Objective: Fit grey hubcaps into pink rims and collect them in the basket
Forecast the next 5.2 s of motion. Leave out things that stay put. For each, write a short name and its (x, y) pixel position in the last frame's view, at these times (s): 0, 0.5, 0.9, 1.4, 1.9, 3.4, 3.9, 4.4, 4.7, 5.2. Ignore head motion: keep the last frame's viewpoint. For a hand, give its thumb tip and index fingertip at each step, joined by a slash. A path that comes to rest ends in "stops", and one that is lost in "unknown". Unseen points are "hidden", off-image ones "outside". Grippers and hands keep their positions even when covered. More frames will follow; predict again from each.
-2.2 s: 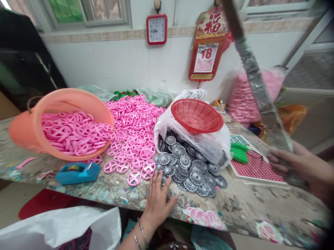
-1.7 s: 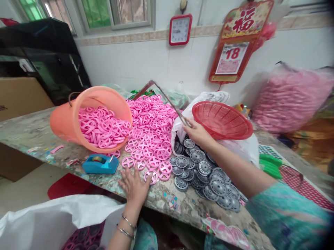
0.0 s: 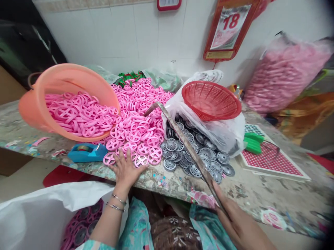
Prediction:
hooked metal bar: (185, 142) (177, 96) (157, 94) (168, 116) (182, 139) outside (316, 165) (317, 177) stops
right hand: (221, 207)/(216, 183) (198, 145)/(200, 128) (163, 113)/(165, 102) (179, 148)/(180, 133) (198, 191)/(198, 169) (317, 205)/(329, 211) outside (258, 202)/(251, 189) (241, 196)/(240, 184) (240, 195)/(238, 188)

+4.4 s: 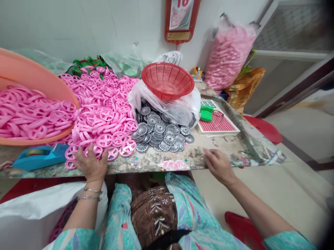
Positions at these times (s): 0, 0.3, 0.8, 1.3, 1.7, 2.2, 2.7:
right hand: (207, 156)/(204, 148) (197, 155)/(197, 147) (197, 155)/(196, 151) stops

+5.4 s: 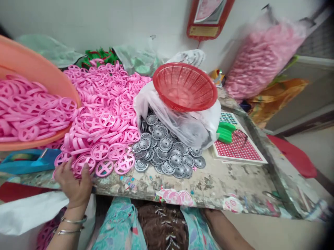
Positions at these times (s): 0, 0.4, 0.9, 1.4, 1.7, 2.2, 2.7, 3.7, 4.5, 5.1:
red plastic basket: (185, 87) (185, 87) (185, 87) (183, 81) (182, 79) (183, 80) (178, 86) (178, 89) stops
white plastic bag of hubcaps: (177, 122) (177, 122) (176, 114) (174, 106) (174, 105) (172, 106) (172, 112) (174, 118) stops
grey hubcap: hidden hidden hidden hidden hidden hidden hidden (152, 163) (136, 149) (146, 153)
left hand: (89, 167)/(73, 157) (136, 137)/(138, 123) (158, 113)/(157, 106) (157, 101)/(154, 98) (157, 102)/(154, 97) (157, 107)/(154, 100) (155, 110)/(155, 104) (121, 175)/(123, 170) (131, 164)/(128, 157) (131, 163)/(128, 151)
right hand: (201, 214)/(196, 211) (198, 155)/(207, 134) (202, 122)/(201, 119) (190, 106)/(195, 108) (189, 103)/(193, 102) (191, 103)/(188, 96) (181, 111)/(179, 113) (151, 172)/(147, 164) (145, 155)/(142, 151) (149, 150)/(151, 148)

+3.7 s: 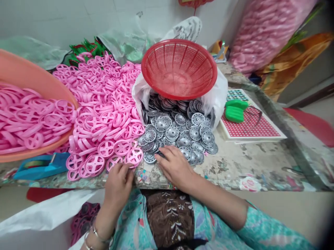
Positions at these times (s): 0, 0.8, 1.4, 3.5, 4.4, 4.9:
grey hubcap: (161, 153) (142, 142) (153, 145) hidden hidden hidden
pink rim: hidden hidden hidden (130, 157) (142, 147) (155, 136)
grey hubcap: hidden hidden hidden (156, 164) (155, 145) (156, 138)
left hand: (132, 169)/(132, 164) (139, 158)/(135, 151) (139, 156)/(134, 145) unknown
right hand: (161, 163)/(156, 155) (152, 146)/(149, 144) (155, 141)/(157, 139) (161, 162)/(157, 161) (159, 142)/(156, 141) (157, 135)/(157, 130)

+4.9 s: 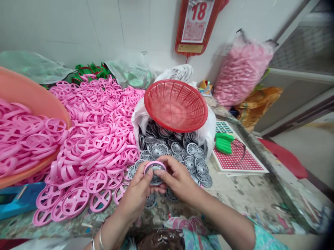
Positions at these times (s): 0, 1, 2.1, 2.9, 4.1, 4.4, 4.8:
pink rim: (155, 172) (176, 124) stops
pink rim: hidden (125, 189) (144, 179) (155, 167) (182, 119) stops
grey hubcap: hidden (146, 180) (147, 174) (155, 167) hidden hidden hidden
pink rim: hidden hidden hidden hidden (140, 167) (146, 175) (151, 171)
grey hubcap: hidden hidden hidden hidden (160, 154) (153, 167) (156, 166)
left hand: (154, 169)/(157, 165) (129, 194)/(130, 191) (143, 184)/(141, 171) (154, 163)/(155, 159) (133, 178)/(138, 172) (140, 181)/(149, 176) (145, 181)/(145, 167)
right hand: (157, 171)/(156, 164) (151, 175)/(146, 171) (149, 171)/(152, 174) (157, 167)/(156, 161) (161, 155)/(161, 151) (158, 163)/(161, 159) (160, 164)/(162, 160)

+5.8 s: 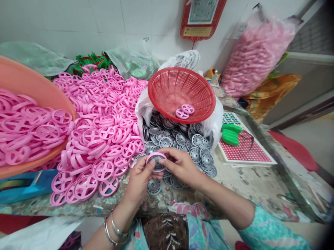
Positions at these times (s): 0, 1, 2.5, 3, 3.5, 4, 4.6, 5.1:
pink rim: (156, 162) (187, 103) stops
grey hubcap: (156, 162) (187, 102) stops
pink rim: hidden (132, 151) (188, 105) (181, 114) stops
grey hubcap: hidden (164, 139) (188, 105) (181, 114) stops
pink rim: hidden hidden hidden (139, 144) (150, 151) (153, 157) (157, 156) (160, 147)
grey hubcap: hidden hidden hidden (162, 140) (154, 146) (153, 149) (159, 151) (160, 147)
left hand: (156, 161)/(156, 157) (135, 157)/(134, 156) (140, 155)/(140, 149) (138, 147)/(139, 139) (147, 155)/(147, 148) (150, 151)/(149, 152) (156, 157)/(155, 154) (158, 151)/(156, 143)
right hand: (162, 157)/(157, 153) (165, 148)/(163, 138) (193, 108)/(195, 98) (161, 143)/(160, 135) (160, 149)/(154, 144) (161, 161)/(156, 159) (162, 152)/(159, 146) (162, 151)/(162, 139)

